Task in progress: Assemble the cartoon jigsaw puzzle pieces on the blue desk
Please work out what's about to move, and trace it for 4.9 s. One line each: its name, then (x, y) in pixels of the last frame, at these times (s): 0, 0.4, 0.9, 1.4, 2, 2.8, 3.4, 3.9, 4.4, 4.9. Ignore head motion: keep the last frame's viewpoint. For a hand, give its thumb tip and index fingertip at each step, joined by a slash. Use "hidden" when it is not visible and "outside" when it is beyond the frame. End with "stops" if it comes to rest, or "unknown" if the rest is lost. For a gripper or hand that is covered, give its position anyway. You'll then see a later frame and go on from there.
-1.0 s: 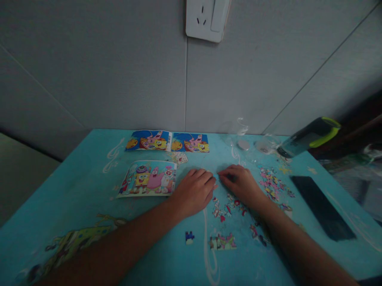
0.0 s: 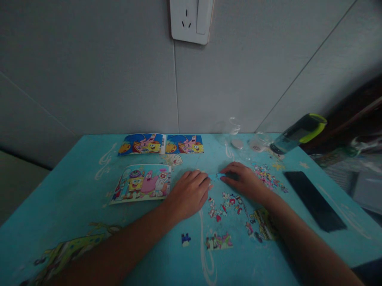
light blue puzzle piece: (220, 175) (219, 174) (216, 177) (208, 177) stops
left hand: (210, 189)/(212, 183) (210, 189)/(212, 183) (207, 188)/(212, 180) (179, 195)/(184, 189) (181, 197)/(186, 187) (181, 197)/(186, 189) (168, 193)/(174, 186) (175, 203)/(182, 195) stops
right hand: (223, 179)/(221, 175) (222, 179)/(218, 175) (221, 182)/(215, 180) (217, 182)/(209, 176) (214, 185)/(205, 180) (225, 181)/(211, 177) (230, 179)/(222, 179) (232, 177)/(223, 178) (229, 180)/(221, 181) (229, 182)/(219, 183)

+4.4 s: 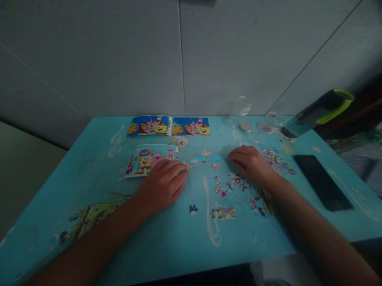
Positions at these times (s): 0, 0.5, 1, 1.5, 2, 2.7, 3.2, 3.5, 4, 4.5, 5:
left hand: (184, 180)/(190, 174) (184, 180)/(190, 175) (184, 180)/(191, 175) (184, 180)/(190, 175) (185, 180)/(190, 175) (187, 184)/(195, 176) (205, 223)/(216, 214) (216, 235)/(222, 225) (216, 231)/(220, 222) stops
right hand: (235, 161)/(227, 162) (235, 162)/(226, 163) (227, 186)/(224, 188) (227, 194)/(225, 191) (227, 196)/(230, 195) (230, 195)/(234, 194) (234, 173)/(233, 174) (233, 167)/(233, 169) (231, 166)/(231, 167) (235, 161)/(235, 162) (247, 160)/(245, 161)

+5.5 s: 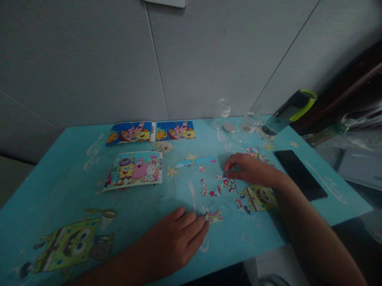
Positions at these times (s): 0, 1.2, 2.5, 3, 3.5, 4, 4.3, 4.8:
left hand: (200, 237)/(209, 226) (200, 237)/(208, 227) (202, 239)/(208, 229) (203, 239)/(207, 229) (187, 224)/(168, 222) (183, 218)/(169, 219) (182, 223)/(166, 220) (181, 220)/(165, 220)
right hand: (227, 175)/(225, 173) (219, 182)/(217, 182) (208, 188)/(205, 182) (207, 189)/(204, 184) (207, 190)/(204, 185) (206, 188)/(204, 183) (206, 188)/(203, 184) (220, 165)/(216, 165)

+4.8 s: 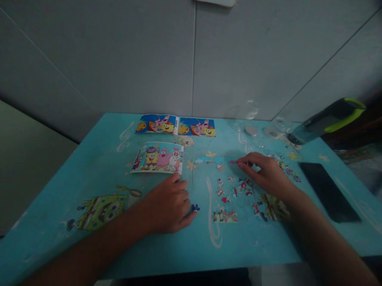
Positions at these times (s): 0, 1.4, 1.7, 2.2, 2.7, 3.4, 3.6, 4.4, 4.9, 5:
blue and white corner puzzle piece: hidden hidden hidden hidden (229, 182) (201, 183) (196, 172) (194, 165) stops
left hand: (197, 212)/(181, 209) (193, 201)/(183, 207) (194, 202)/(183, 208) (194, 201)/(183, 207) (195, 200)/(184, 206) (201, 187)/(199, 193) (191, 172)/(191, 174) (189, 177)/(196, 170) stops
right hand: (241, 167)/(236, 166) (241, 168)/(238, 170) (239, 181)/(236, 182) (236, 197)/(232, 193) (234, 189)/(229, 188) (204, 187)/(204, 189) (198, 175)/(199, 178) (199, 169)/(199, 171) (200, 174)/(196, 170) (201, 174)/(196, 170)

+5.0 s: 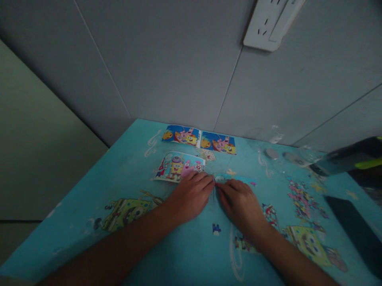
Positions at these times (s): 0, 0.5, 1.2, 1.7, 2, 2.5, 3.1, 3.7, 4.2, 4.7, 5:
left hand: (211, 193)/(217, 185) (209, 193)/(218, 185) (209, 194)/(219, 187) (210, 194)/(218, 186) (209, 193)/(219, 187) (209, 194)/(218, 186) (210, 194)/(218, 186) (211, 196)/(219, 188) (212, 199)/(218, 194) (213, 203)/(219, 200) (212, 202)/(218, 199)
right hand: (221, 191)/(216, 186) (240, 184)/(234, 179) (253, 186)/(246, 181) (249, 187)/(243, 186) (246, 189)/(242, 187) (245, 192)/(239, 192) (249, 199)/(245, 200) (251, 190)/(246, 187) (263, 215)/(256, 212) (282, 222)/(273, 216) (278, 211)/(268, 204)

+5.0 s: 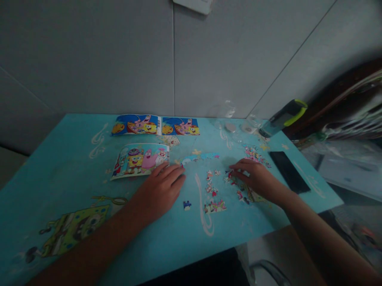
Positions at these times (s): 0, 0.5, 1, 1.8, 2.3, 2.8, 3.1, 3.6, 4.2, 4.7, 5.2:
red and teal puzzle piece: hidden hidden hidden hidden (228, 175) (226, 175) (219, 174) (185, 172) (187, 176) stops
left hand: (180, 184)/(187, 179) (180, 185)/(186, 180) (180, 185)/(186, 181) (181, 186)/(186, 182) (181, 184)/(188, 179) (203, 215)/(207, 207) (199, 208)/(200, 203) (183, 194)/(179, 198) (183, 190)/(186, 185) (186, 194)/(188, 190) (179, 183)/(179, 183)
right hand: (236, 173)/(229, 171) (240, 185)/(235, 185) (221, 196)/(212, 191) (242, 190)/(241, 189) (232, 179)/(229, 177) (230, 176)/(230, 177) (226, 175)/(225, 175) (194, 166)/(189, 168) (193, 176)/(192, 177) (192, 173)/(190, 175) (190, 184)/(187, 177)

